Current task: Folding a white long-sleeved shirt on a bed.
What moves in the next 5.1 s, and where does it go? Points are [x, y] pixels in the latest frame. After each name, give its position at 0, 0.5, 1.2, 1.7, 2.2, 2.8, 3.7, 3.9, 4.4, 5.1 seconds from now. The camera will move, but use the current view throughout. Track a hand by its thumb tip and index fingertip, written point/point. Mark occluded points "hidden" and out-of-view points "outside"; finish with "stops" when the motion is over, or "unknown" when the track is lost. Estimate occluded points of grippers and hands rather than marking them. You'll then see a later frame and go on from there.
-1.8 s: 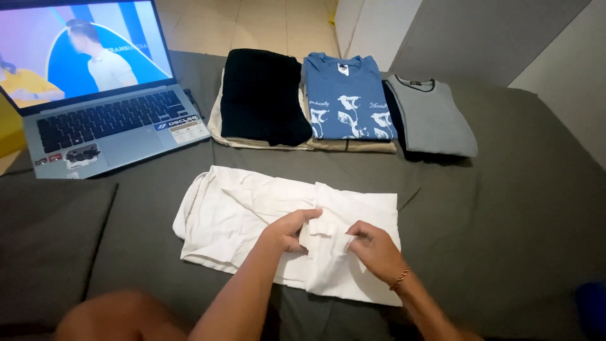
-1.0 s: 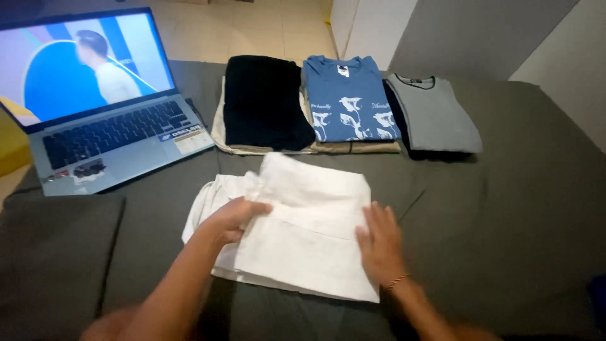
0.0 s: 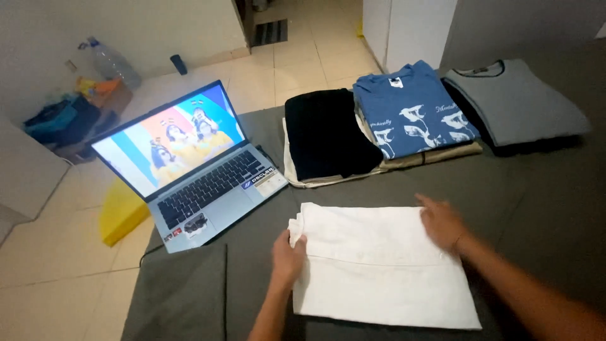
left hand: [300, 237]/[288, 230] [295, 236]/[284, 227] [284, 235]/[283, 241] [356, 239]/[345, 240] [324, 243]/[303, 254] [309, 240]/[289, 223] [348, 257]/[330, 234] [379, 270]/[356, 243] [353, 261]/[339, 235] [339, 259]/[322, 237]
right hand: [421, 211]/[416, 199] [403, 215]/[424, 223] [416, 207]/[424, 224] [382, 239]/[386, 223] [385, 237]/[402, 220] [393, 234]/[409, 218] [402, 247]/[411, 231] [389, 251]/[403, 230] [394, 252]/[405, 232] [402, 253]/[416, 232]

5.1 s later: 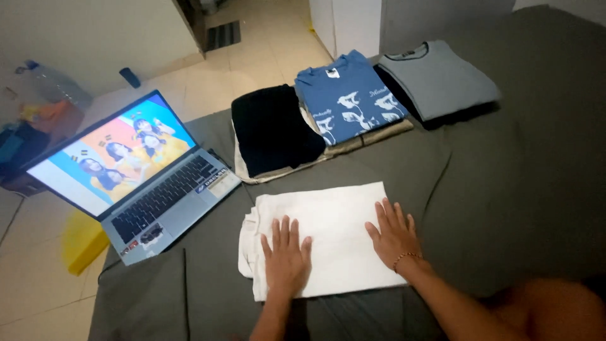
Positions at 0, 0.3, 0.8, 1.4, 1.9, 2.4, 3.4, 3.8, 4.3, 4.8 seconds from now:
white long-sleeved shirt: [324, 241] [325, 240] [325, 235] [334, 240] [357, 247] [355, 241] [347, 237] [347, 238] [346, 244] [352, 249]
left hand: [309, 240]/[293, 223] [311, 245]/[295, 224] [335, 234]/[322, 224] [280, 200]/[304, 194] [293, 234]/[293, 228] [300, 219]/[298, 219] [332, 315]/[328, 324] [329, 291]/[316, 292] [301, 273]/[325, 266] [296, 218]/[312, 220]
right hand: [368, 224]/[380, 203] [393, 227]/[397, 215] [362, 211]/[368, 219] [351, 298]/[328, 282] [352, 284]/[349, 259] [352, 285]/[352, 254] [380, 275]/[385, 245] [388, 283]/[406, 258] [371, 276]/[369, 268] [437, 246]/[408, 252]

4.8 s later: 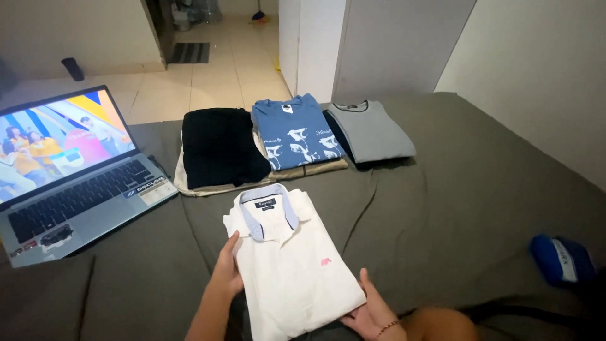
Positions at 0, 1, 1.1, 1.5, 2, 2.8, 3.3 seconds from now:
white long-sleeved shirt: [289, 263] [280, 186] [281, 150] [293, 124] [293, 121] [280, 120] hidden
left hand: [238, 232]/[254, 236] [245, 171]/[251, 174] [248, 127]/[258, 134] [259, 109]/[260, 115] [266, 112]/[266, 118] [309, 171]/[295, 149] outside

